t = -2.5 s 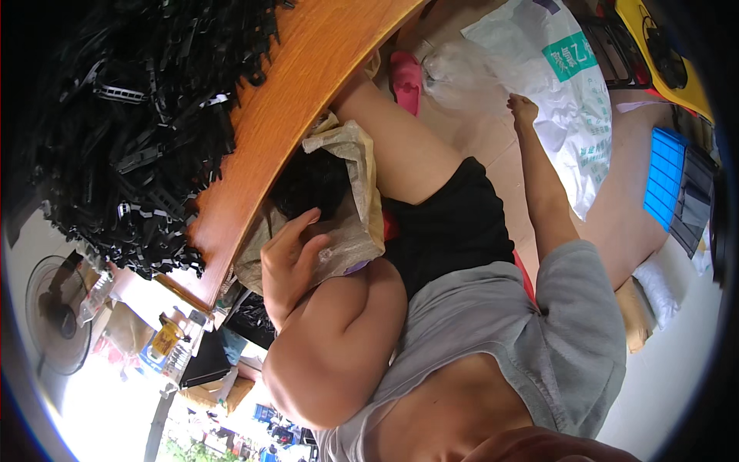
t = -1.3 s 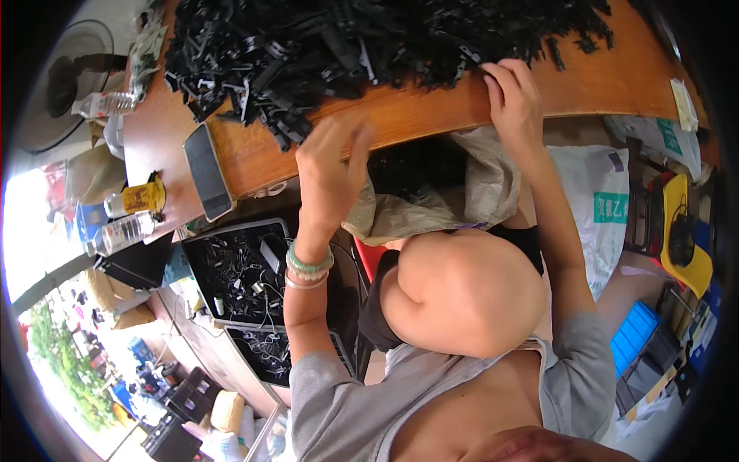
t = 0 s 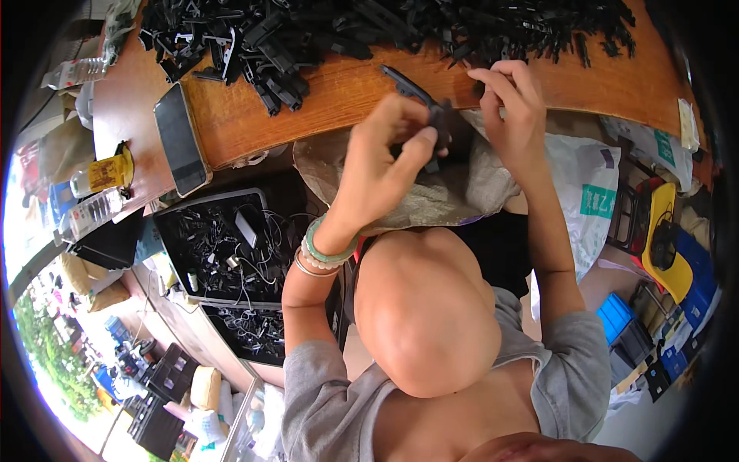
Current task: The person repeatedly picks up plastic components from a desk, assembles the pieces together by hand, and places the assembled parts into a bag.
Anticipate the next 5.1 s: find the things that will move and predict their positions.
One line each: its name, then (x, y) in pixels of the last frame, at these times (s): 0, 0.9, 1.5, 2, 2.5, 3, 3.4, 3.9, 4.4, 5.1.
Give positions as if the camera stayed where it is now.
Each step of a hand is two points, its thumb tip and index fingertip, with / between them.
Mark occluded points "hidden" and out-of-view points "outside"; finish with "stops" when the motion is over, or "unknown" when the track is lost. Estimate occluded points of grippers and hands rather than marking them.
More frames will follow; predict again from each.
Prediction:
black plastic housing: (439, 125) (455, 112) (453, 142) hidden hidden hidden hidden hidden hidden hidden
thin black plastic insert: (479, 88) (470, 132) (479, 140) hidden hidden hidden hidden hidden hidden hidden
black plastic housing: (406, 84) (389, 62) (389, 62) (408, 61) (363, 99) (426, 109) (441, 110) (448, 121) (454, 138) hidden
thin black plastic insert: hidden hidden hidden (455, 61) (486, 62) (440, 140) (460, 127) (465, 132) (474, 134) hidden
left hand: (424, 135)/(422, 122) (444, 136)/(446, 120) (445, 160)/(450, 126) (416, 78)/(402, 65) (371, 101)/(355, 89) (412, 105)/(425, 102) (431, 122)/(437, 120) (443, 149)/(443, 110) (439, 159)/(445, 124) (339, 65)/(343, 47)
right hand: (485, 86)/(478, 72) (464, 139)/(463, 124) (469, 147)/(467, 122) (468, 69)/(459, 49) (475, 75)/(479, 55) (452, 143)/(449, 126) (457, 138)/(459, 117) (465, 136)/(465, 115) (466, 143)/(463, 114) (446, 43)/(440, 27)

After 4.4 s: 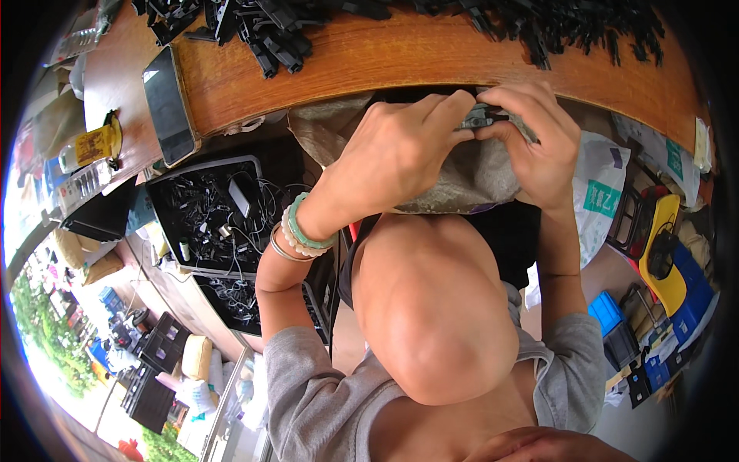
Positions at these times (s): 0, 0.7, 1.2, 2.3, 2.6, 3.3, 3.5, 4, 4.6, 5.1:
black plastic housing: hidden hidden (443, 41) (464, 94) (466, 98) hidden hidden hidden hidden hidden
thin black plastic insert: hidden (480, 19) (485, 71) (495, 96) (497, 96) hidden hidden hidden hidden hidden
black plastic housing: hidden hidden hidden hidden hidden hidden (401, 23) (446, 70) (464, 97) (462, 107)
thin black plastic insert: hidden hidden hidden hidden hidden (514, 28) (527, 34) (483, 99) (492, 108) (495, 107)
left hand: (455, 137)/(465, 99) (350, 25)/(355, 6) (436, 54)/(421, 39) (459, 116)/(461, 84) (464, 118)/(463, 84) (395, 17)/(405, 4) (413, 20)/(391, 16) (441, 70)/(439, 60) (450, 119)/(457, 76) (446, 119)/(453, 85)
right hand: (485, 123)/(487, 92) (472, 15)/outside (491, 69)/(479, 46) (473, 99)/(477, 70) (479, 103)/(485, 80) (498, 18)/(503, 6) (508, 21)/(513, 6) (482, 107)/(472, 90) (467, 114)/(476, 69) (473, 119)/(478, 84)

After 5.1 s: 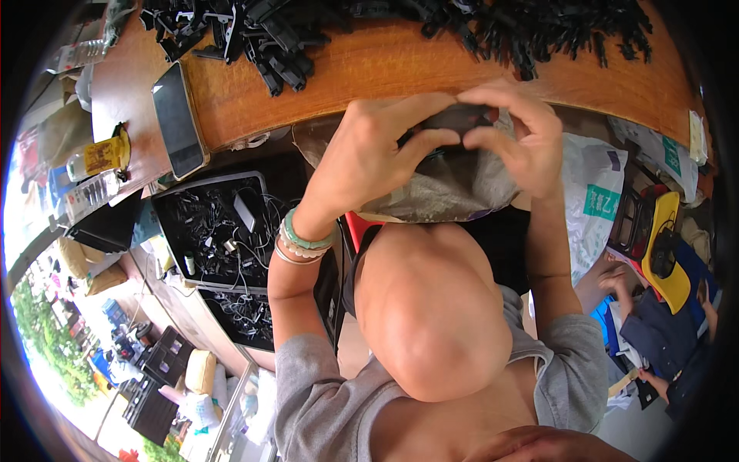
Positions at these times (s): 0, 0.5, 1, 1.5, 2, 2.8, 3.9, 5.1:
black plastic housing: hidden hidden (461, 63) (453, 91) (459, 113) hidden hidden hidden
thin black plastic insert: hidden (517, 29) (471, 87) (475, 101) (488, 110) hidden hidden hidden
black plastic housing: hidden hidden hidden hidden hidden (393, 31) (461, 103) hidden
thin black plastic insert: hidden hidden hidden hidden hidden (547, 77) (480, 115) hidden
left hand: (440, 131)/(445, 98) (408, 6)/outside (455, 71)/(456, 72) (449, 119)/(447, 79) (459, 130)/(463, 93) (381, 45)/(380, 39) (458, 114)/(462, 93) (446, 132)/(451, 104)
right hand: (466, 130)/(468, 96) (502, 17)/(508, 5) (484, 87)/(483, 71) (473, 108)/(483, 84) (476, 117)/(483, 89) (529, 67)/(535, 62) (481, 117)/(487, 102) (472, 138)/(470, 115)

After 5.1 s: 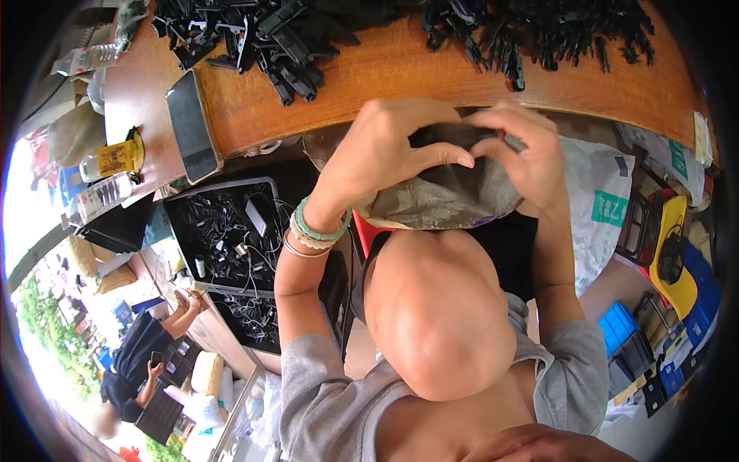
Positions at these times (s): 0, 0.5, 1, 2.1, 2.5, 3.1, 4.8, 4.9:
black plastic housing: hidden outside (398, 68) (439, 103) (453, 114) (454, 132) hidden hidden
thin black plastic insert: hidden hidden (534, 71) (458, 126) (471, 126) (480, 131) hidden hidden
left hand: (451, 142)/(455, 114) (407, 27)/(416, 16) (419, 67)/(414, 55) (415, 94)/(418, 84) (439, 139)/(442, 103) (452, 149)/(450, 115) (409, 84)/(404, 76) (409, 84)/(404, 77)
right hand: (476, 147)/(474, 124) (518, 76)/(525, 71) (529, 85)/(540, 65) (456, 135)/(453, 117) (471, 129)/(472, 110) (471, 135)/(469, 113) outside outside

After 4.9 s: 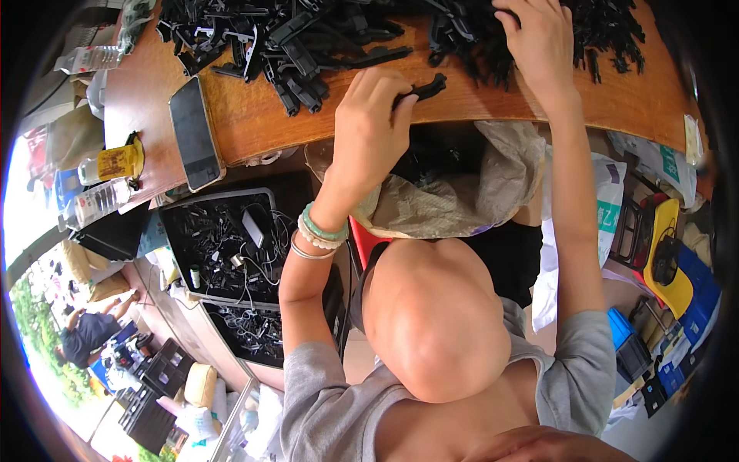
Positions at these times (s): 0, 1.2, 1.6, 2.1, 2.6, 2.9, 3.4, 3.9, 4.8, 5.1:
black plastic housing: (423, 90) (395, 92) (407, 82) (430, 92) (438, 100) (456, 116) (460, 132) hidden hidden hidden
thin black plastic insert: hidden (522, 14) (504, 33) (471, 68) (459, 107) (482, 126) (487, 130) hidden hidden hidden
black plastic housing: (376, 57) (376, 57) (376, 57) (376, 57) (376, 57) (376, 57) (376, 57) (401, 64) (444, 98) (454, 112)
thin black plastic insert: hidden hidden hidden hidden hidden hidden hidden (505, 21) (468, 110) (479, 120)
left hand: (412, 96)/(407, 89) (392, 103)/(395, 71) (411, 95)/(397, 85) (408, 82)/(421, 75) (450, 124)/(444, 92) (448, 132)/(448, 99) (456, 149)/(458, 120) (389, 70)/(388, 60) (434, 98)/(443, 91) (454, 136)/(449, 97)
right hand: (508, 14)/(508, 10) (506, 9)/outside outside (483, 86)/(475, 71) (471, 102)/(463, 88) (473, 120)/(477, 79) (482, 130)/(483, 109) (500, 17)/(500, 7) (467, 117)/(459, 100) (466, 129)/(466, 106)

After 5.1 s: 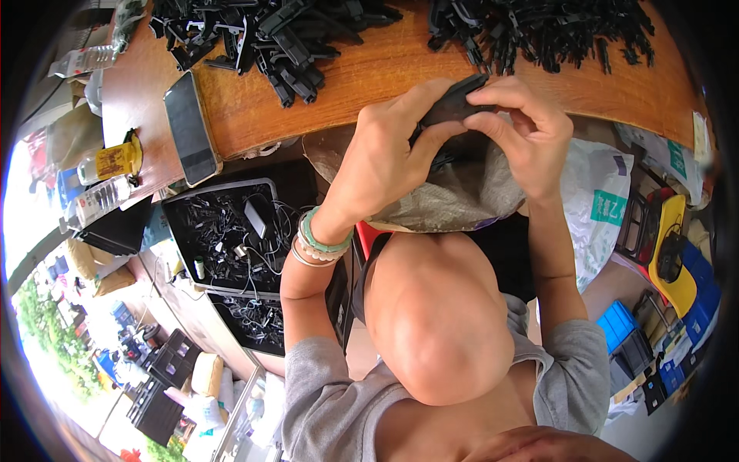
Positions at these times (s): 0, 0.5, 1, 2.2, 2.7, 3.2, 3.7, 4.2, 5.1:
black plastic housing: (453, 102) (460, 119) hidden hidden hidden hidden hidden hidden hidden
black plastic housing: hidden hidden hidden (456, 101) (474, 118) hidden hidden hidden hidden
thin black plastic insert: hidden hidden (514, 25) (489, 108) (501, 117) hidden hidden hidden hidden
black plastic housing: hidden hidden hidden hidden hidden hidden outside (467, 84) (479, 111)
thin black plastic insert: hidden hidden hidden hidden hidden hidden outside (492, 95) (504, 111)
left hand: (454, 127)/(448, 85) (457, 138)/(456, 102) (420, 63)/(419, 40) (459, 124)/(458, 83) (466, 138)/(473, 102) (461, 66)/(455, 52) outside (468, 104)/(465, 72) (471, 131)/(474, 96)
right hand: (467, 119)/(466, 95) (472, 122)/(475, 96) (494, 14)/(491, 4) (476, 120)/(479, 98) (480, 128)/(490, 95) (519, 38)/(510, 33) outside (484, 99)/(486, 84) (489, 117)/(494, 92)

